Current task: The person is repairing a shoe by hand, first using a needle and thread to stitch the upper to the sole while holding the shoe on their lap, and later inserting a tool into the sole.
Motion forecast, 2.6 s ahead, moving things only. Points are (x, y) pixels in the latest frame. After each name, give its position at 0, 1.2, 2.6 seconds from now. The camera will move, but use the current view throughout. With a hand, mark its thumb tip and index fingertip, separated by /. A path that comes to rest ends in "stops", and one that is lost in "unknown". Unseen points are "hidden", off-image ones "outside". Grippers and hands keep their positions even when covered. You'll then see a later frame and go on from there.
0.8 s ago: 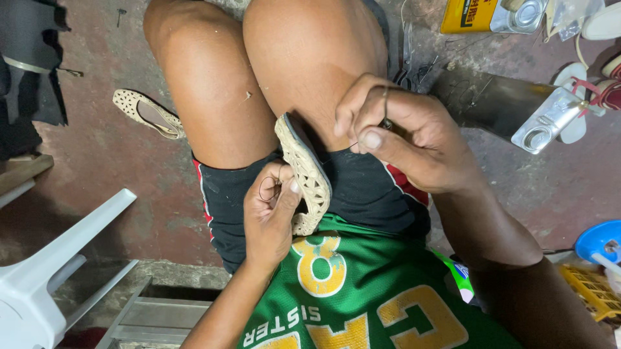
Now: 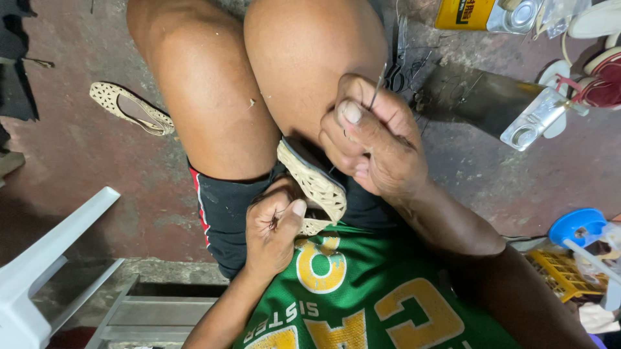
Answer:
beige cutout flat shoe: (312, 186) (301, 189) (310, 163)
stitching awl needle: (373, 101) (359, 180) (344, 152)
black thread: (332, 169) (354, 126) (367, 99)
left hand: (305, 205)/(285, 225) (286, 230)/(296, 162) (307, 207)/(311, 168)
right hand: (352, 109)/(357, 135) (373, 183)/(355, 167) (379, 169)/(346, 151)

